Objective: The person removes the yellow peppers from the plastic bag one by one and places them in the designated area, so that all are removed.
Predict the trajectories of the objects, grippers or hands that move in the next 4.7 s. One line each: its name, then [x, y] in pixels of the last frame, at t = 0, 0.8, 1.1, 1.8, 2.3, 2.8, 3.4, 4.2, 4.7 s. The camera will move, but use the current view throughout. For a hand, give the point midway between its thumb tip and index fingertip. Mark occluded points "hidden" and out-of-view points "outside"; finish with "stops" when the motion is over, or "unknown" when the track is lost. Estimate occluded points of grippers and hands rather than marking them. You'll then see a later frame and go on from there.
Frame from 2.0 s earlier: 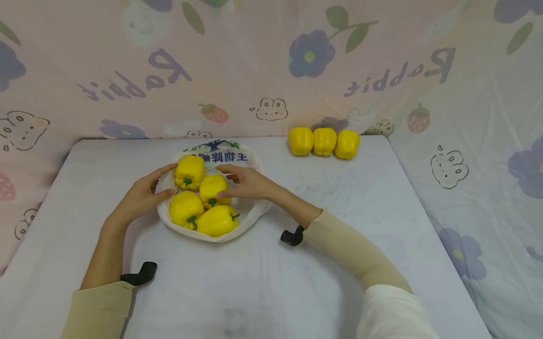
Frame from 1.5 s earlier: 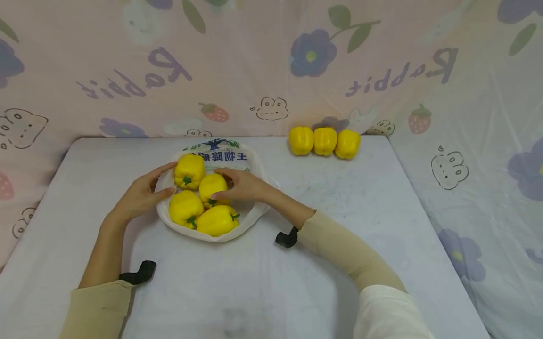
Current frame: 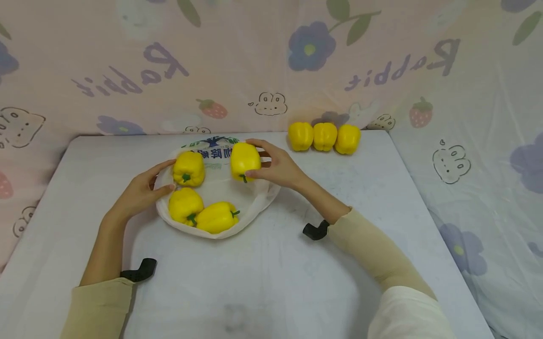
yellow bell pepper: [245, 162] [271, 159] [282, 158] [302, 159] stops
right hand: [247, 156] [275, 154] [288, 153] [306, 155] [309, 157] [311, 156] [312, 152] [282, 161] [260, 173]

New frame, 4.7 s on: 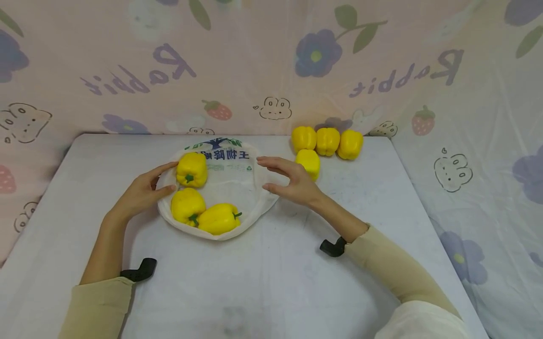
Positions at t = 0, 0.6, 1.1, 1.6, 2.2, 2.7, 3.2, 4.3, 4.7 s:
yellow bell pepper: [218, 218] [218, 218] [218, 218] [218, 218] [219, 218] [227, 207] [247, 188] [293, 171] [307, 164]
right hand: [263, 175] [238, 191] [220, 204] [216, 215] [219, 219] [228, 206] [247, 185] [294, 167] [309, 159]

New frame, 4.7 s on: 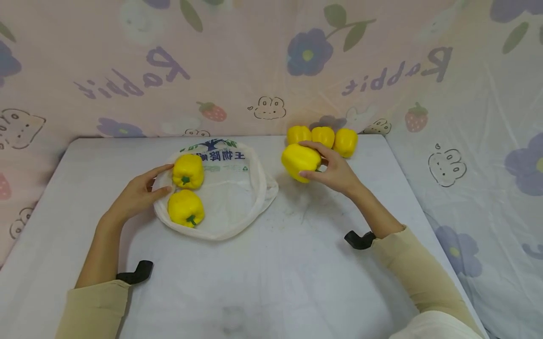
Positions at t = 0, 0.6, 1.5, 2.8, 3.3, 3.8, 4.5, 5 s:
yellow bell pepper: [301, 162] [320, 154] [330, 161] [327, 164] stops
right hand: [303, 158] [321, 151] [332, 154] [329, 155] [327, 148] [307, 144] [267, 147] [237, 154]

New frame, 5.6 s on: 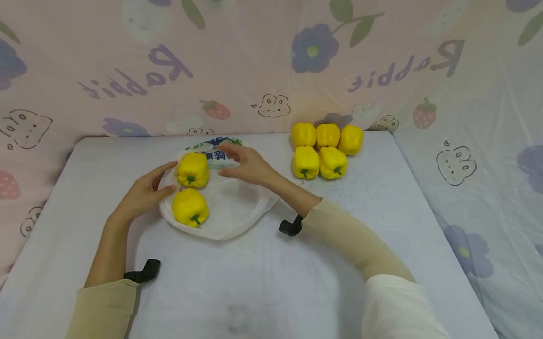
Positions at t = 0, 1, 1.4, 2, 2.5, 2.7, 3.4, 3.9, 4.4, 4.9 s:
yellow bell pepper: [193, 170] [193, 170] [193, 171] [195, 168] [201, 163] [205, 161] [233, 154] [257, 148] [286, 144] [314, 142]
right hand: [219, 160] [199, 162] [196, 162] [197, 159] [203, 154] [207, 152] [235, 145] [262, 138] [292, 134] [322, 132]

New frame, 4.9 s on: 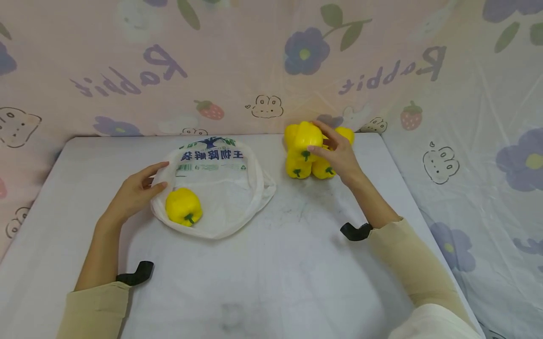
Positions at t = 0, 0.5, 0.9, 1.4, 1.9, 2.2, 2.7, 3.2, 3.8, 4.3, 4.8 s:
yellow bell pepper: [306, 141] [330, 143] [344, 146] [354, 152] [352, 161] stops
right hand: [314, 132] [340, 135] [356, 140] [365, 146] [361, 155] [360, 159] [361, 160] [363, 152] [349, 150] [320, 154] [291, 155]

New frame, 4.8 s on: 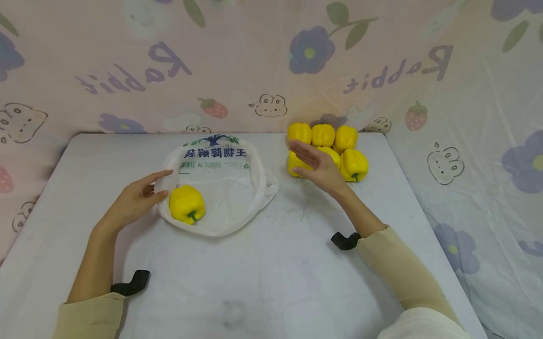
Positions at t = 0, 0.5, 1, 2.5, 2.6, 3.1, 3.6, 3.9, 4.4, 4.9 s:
yellow bell pepper: [187, 204] [187, 204] [187, 204] [187, 205] [186, 205] [186, 205] [193, 196] [204, 187] [227, 176] [251, 173]
right hand: [295, 155] [265, 163] [235, 172] [182, 196] [180, 196] [181, 198] [189, 189] [200, 179] [224, 170] [250, 167]

